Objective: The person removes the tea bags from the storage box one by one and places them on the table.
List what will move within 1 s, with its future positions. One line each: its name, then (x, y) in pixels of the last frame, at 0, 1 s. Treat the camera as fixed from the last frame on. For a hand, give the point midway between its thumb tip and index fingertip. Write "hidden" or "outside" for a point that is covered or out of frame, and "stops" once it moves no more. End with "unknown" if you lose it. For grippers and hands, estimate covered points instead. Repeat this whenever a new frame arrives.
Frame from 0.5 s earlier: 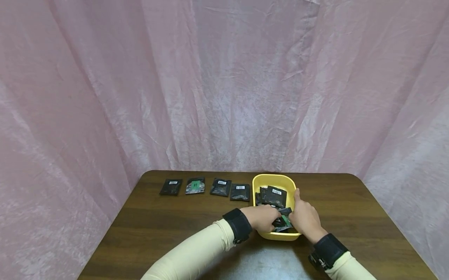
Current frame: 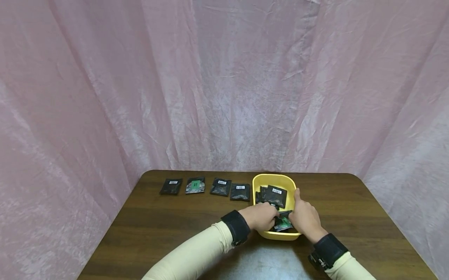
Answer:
left hand: (271, 221) (275, 205)

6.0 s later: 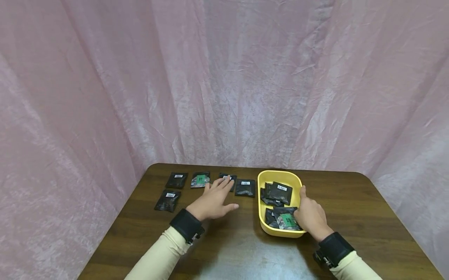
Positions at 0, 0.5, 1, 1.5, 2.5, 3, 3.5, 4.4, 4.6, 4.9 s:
tea bag with green label: (286, 219) (286, 219) (286, 219) (288, 219) (286, 211) (287, 210) (286, 210) (235, 198) (219, 200) (202, 201)
left hand: (234, 192) (276, 207) (284, 222) (286, 221) (280, 215) (281, 216) (281, 214) (232, 197) (215, 200) (197, 201)

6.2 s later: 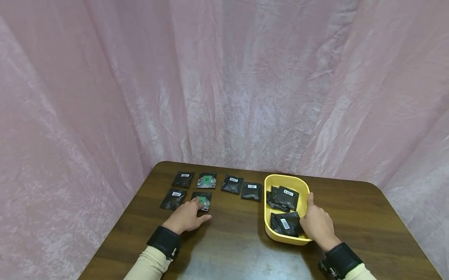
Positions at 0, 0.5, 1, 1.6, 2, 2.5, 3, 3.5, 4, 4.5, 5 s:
left hand: (205, 211) (205, 209) (206, 206) (246, 204) (287, 219) (294, 229) (290, 231) (286, 224) (290, 222) (292, 220) (292, 217)

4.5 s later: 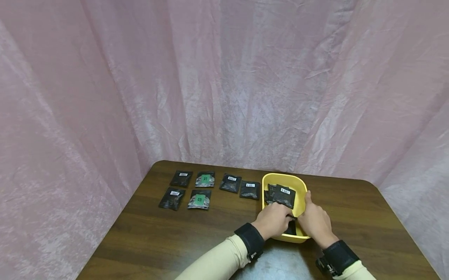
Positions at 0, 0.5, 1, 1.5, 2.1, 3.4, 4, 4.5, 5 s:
black tea bag with barcode label: (292, 218) (291, 217) (292, 217) (285, 211) (241, 204) (224, 203) stops
left hand: (291, 218) (290, 215) (289, 213) (282, 207) (235, 203) (232, 214) stops

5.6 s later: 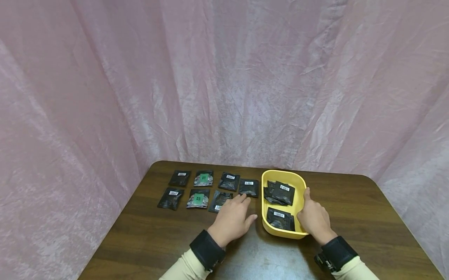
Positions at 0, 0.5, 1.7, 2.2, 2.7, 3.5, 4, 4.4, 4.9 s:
black tea bag with barcode label: (279, 219) (279, 219) (289, 221) (289, 220) (289, 219) hidden hidden (288, 203) (285, 200)
left hand: (251, 206) (275, 207) (283, 226) (280, 224) (281, 223) (281, 216) (281, 217) (283, 206) (284, 202)

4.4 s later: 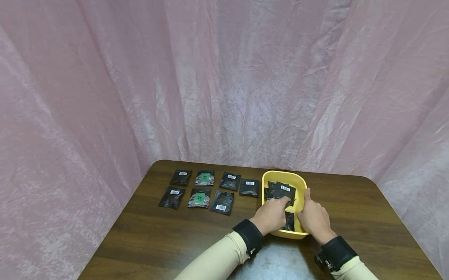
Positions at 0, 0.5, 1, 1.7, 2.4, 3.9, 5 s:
black tea bag with barcode label: (289, 203) (286, 201) (281, 200) (247, 198) (251, 209) (248, 207) hidden
left hand: (284, 206) (285, 202) (282, 200) (248, 196) (246, 213) (254, 216) (259, 204)

